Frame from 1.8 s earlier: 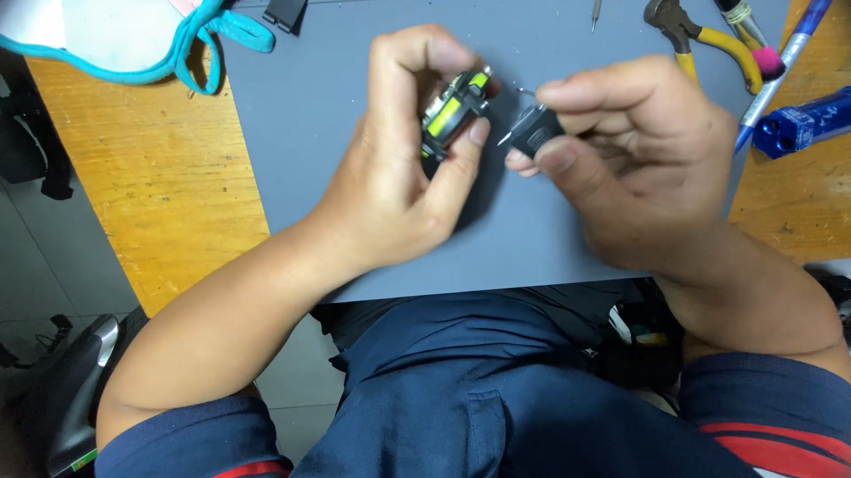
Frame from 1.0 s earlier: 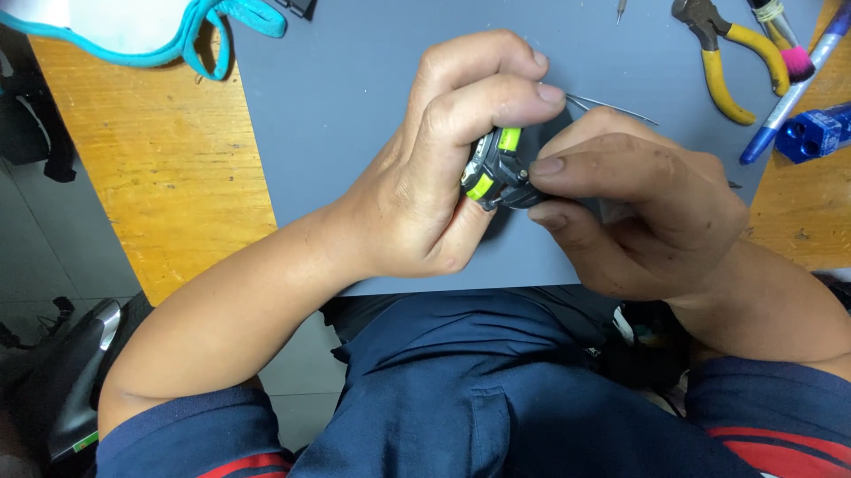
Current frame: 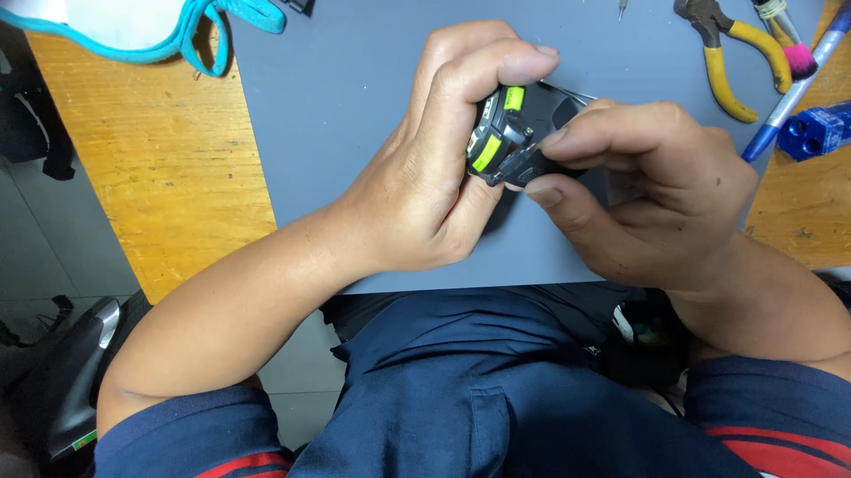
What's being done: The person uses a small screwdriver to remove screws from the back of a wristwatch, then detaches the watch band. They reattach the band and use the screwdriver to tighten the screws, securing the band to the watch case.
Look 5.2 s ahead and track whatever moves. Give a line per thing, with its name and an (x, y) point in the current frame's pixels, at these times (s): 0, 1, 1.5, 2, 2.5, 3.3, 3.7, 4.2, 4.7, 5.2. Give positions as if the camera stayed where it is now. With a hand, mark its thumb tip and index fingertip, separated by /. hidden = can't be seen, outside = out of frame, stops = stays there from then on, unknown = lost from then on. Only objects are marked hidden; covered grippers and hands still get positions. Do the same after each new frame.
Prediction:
black and lime-green watch case: (496, 133) (494, 130) (495, 127) (491, 123) (490, 122) (491, 122) (488, 117) (485, 114) stops
black watch strap with holes: (543, 165) (534, 159) (531, 156) (523, 151) (517, 150) (512, 149) (508, 145) (506, 143) stops
left hand: (503, 135)/(539, 56) (507, 136)/(531, 57) (507, 133)/(531, 55) (481, 139)/(525, 50) (483, 131)/(524, 51) (471, 139)/(515, 60) (470, 134)/(509, 49) (462, 128)/(503, 44) (457, 133)/(501, 46) (449, 143)/(493, 49)
right hand: (537, 188)/(568, 138) (531, 176)/(560, 132) (529, 169)/(552, 131) (526, 156)/(547, 126) (523, 154)/(541, 129) (525, 149)/(539, 128) (518, 144)/(532, 125) (521, 146)/(534, 125) (517, 144)/(532, 124) (514, 144)/(524, 127)

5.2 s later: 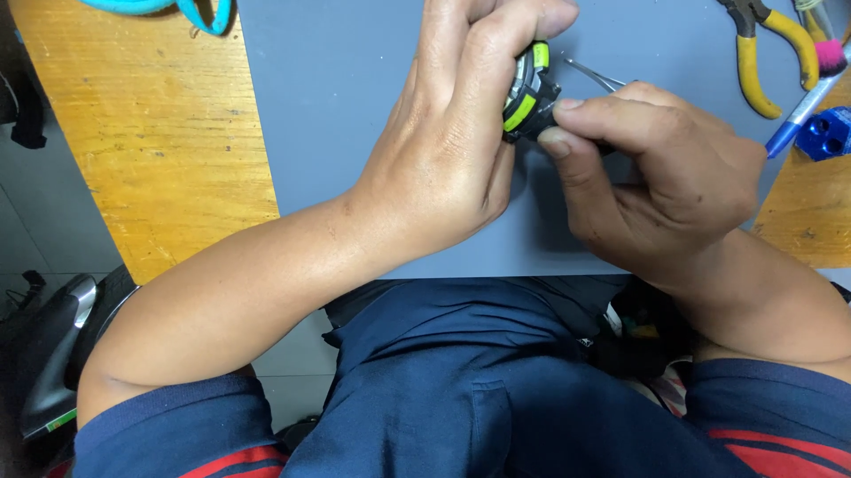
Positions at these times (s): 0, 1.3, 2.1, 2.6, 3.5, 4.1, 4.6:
black and lime-green watch case: (528, 92) (539, 89) (535, 99) (542, 61) (553, 82) (555, 75) (542, 92)
black watch strap with holes: (544, 123) (557, 119) (633, 141) (660, 175) (646, 203) (639, 205) (638, 209)
left hand: (485, 121)/(553, 16) (541, 97)/(573, 7) (550, 117)/(548, 54) (569, 61)/(561, 39) (582, 87)/(590, 52) (586, 87)/(593, 35) (594, 112)/(612, 55)
right hand: (558, 126)/(570, 108) (564, 136)/(593, 99) (580, 91)/(578, 77) (603, 79)/(594, 72) (611, 102)/(630, 74) (591, 104)/(642, 81) (577, 106)/(607, 96)

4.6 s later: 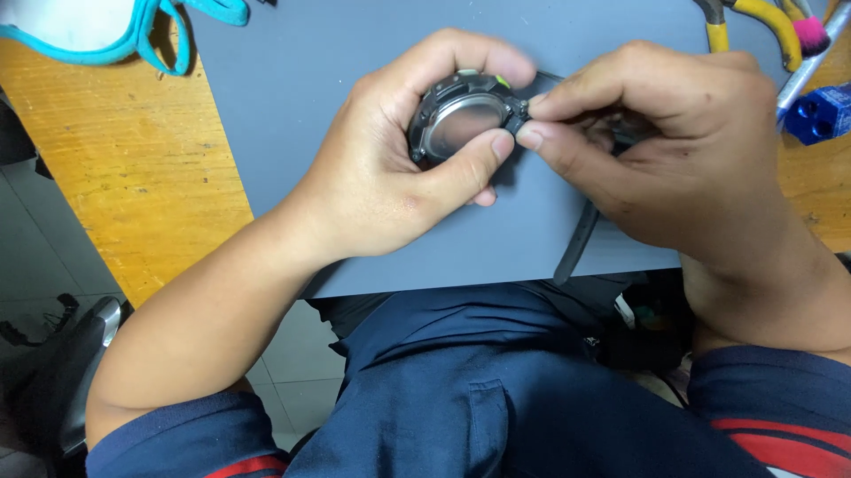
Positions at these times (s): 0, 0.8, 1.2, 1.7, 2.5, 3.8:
black and lime-green watch case: (464, 119) (447, 109) (438, 103) (444, 104) (446, 107) (450, 109)
black watch strap with holes: (588, 222) (591, 120) (570, 144) (598, 126) stops
left hand: (517, 135)/(527, 80) (500, 112)/(493, 72) (496, 103)/(483, 54) (510, 122)/(501, 73) (509, 126)/(501, 79) (494, 114)/(498, 83)
right hand: (520, 122)/(545, 111) (545, 103)/(561, 40) (538, 90)/(526, 82) (519, 106)/(532, 92) (517, 104)/(531, 99) (517, 97)/(538, 91)

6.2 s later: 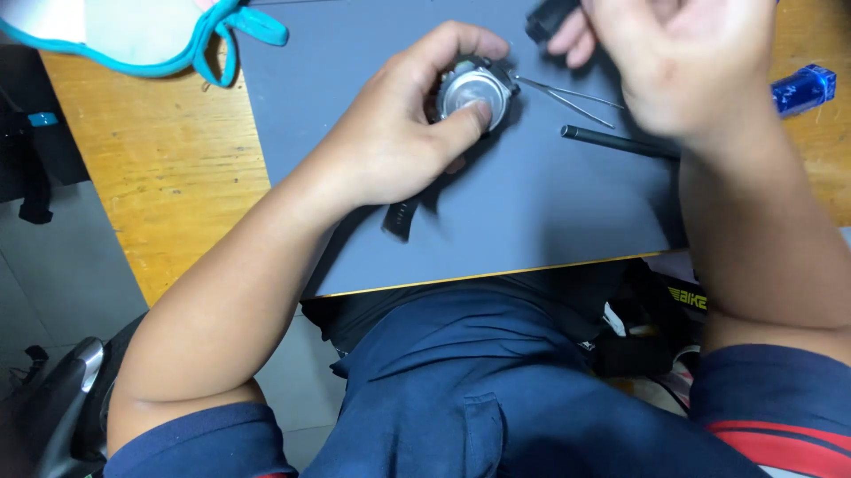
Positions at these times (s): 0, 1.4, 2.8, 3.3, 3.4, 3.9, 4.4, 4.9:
black and lime-green watch case: (473, 96) (486, 106) (456, 78) (453, 74) (452, 73) (466, 63) (474, 67) (474, 66)
black watch strap with holes: (400, 216) (417, 233) (413, 199) (410, 187) (409, 188) (404, 157) (421, 161) (423, 161)
short black watch strap with buckle end: hidden (587, 69) (528, 49) (524, 46) (524, 44) outside outside outside
metal tweezers: (572, 98) hidden outside outside outside outside outside outside
thin metal strap screw pin: hidden hidden hidden hidden hidden outside (507, 59) (505, 63)
left hand: (483, 108)/(503, 65) (507, 107)/(515, 79) (486, 66)/(477, 68) (482, 62)/(475, 62) (481, 62)/(474, 62) (475, 24)/(476, 49) (477, 18)/(483, 41) (478, 20)/(484, 43)

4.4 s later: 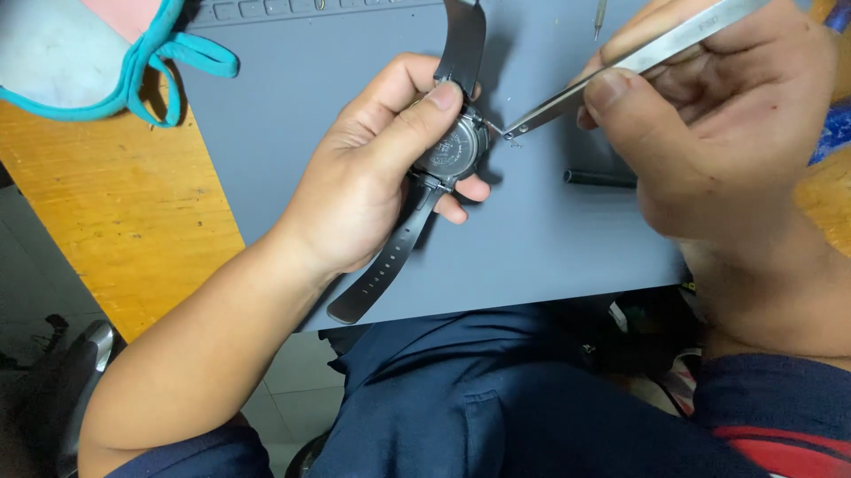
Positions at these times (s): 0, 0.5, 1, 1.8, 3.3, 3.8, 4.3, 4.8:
black watch strap with holes: (388, 259) (391, 258) (388, 264) (378, 276) (377, 282) (374, 286) (378, 287) (381, 271)
short black watch strap with buckle end: (463, 42) (469, 43) (477, 59) (490, 66) (503, 78) (505, 78) (505, 80) (476, 60)
metal tweezers: (636, 62) (625, 65) (620, 68) (617, 70) (614, 76) (613, 76) (608, 80) (635, 84)
thin metal strap screw pin: (495, 127) (493, 131) (495, 133) (498, 141) (502, 151) (504, 150) (502, 149) (495, 133)
left hand: (454, 94)/(465, 109) (456, 97)/(466, 111) (460, 109)/(467, 118) (467, 117)/(476, 121) (477, 123)/(480, 134) (480, 125)/(485, 133) (480, 125)/(486, 132) (462, 113)/(471, 118)
right hand: (594, 66)/(600, 82) (586, 72)/(586, 79) (587, 71)/(591, 82) (585, 79)/(595, 86) (585, 81)/(588, 69) (583, 74)/(591, 67) (583, 75)/(592, 70) (642, 68)/(651, 35)

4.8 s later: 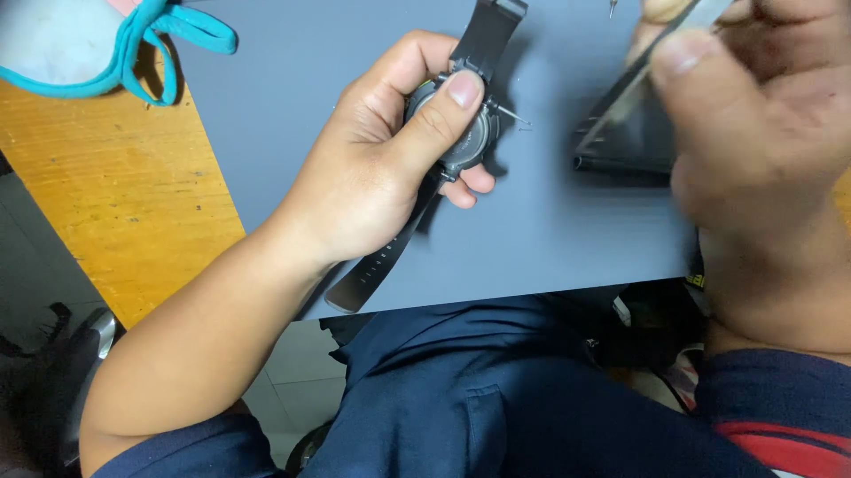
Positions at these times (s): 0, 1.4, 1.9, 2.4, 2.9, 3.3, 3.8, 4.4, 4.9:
black and lime-green watch case: (455, 126) (469, 148) (464, 138) (470, 139) (467, 143) (469, 153) (463, 155) stops
black watch strap with holes: (386, 255) (434, 273) (418, 247) (402, 253) (386, 257) (419, 265) (428, 261) (413, 270) (429, 263)
short black watch strap with buckle end: (487, 33) (545, 131) (493, 82) (472, 63) (489, 51) (493, 59) (444, 70) (455, 75) (463, 66)
metal tweezers: (652, 64) (576, 48) (576, 48) (576, 48) (576, 48) (576, 48) (576, 48) hidden hidden
thin metal strap screw pin: (505, 112) hidden (528, 110) (520, 107) (520, 112) (519, 116) (513, 113) (499, 118) (498, 118)
left hand: (471, 89)/(480, 96) (498, 127)/(511, 111) (475, 94)/(486, 78) (477, 91)/(490, 82) (474, 85)/(482, 91) (474, 94)/(472, 107) (468, 104)/(450, 98) (460, 91)/(454, 113) (468, 92)/(456, 112)
right hand: (660, 45)/(671, 9) (512, 110)/(541, 114) (536, 107)/(561, 116) (543, 101)/(562, 118) (534, 112)/(554, 125) (538, 120)/(561, 129) (530, 105)/(549, 124) (512, 113)/(533, 126) (530, 115)/(541, 138)

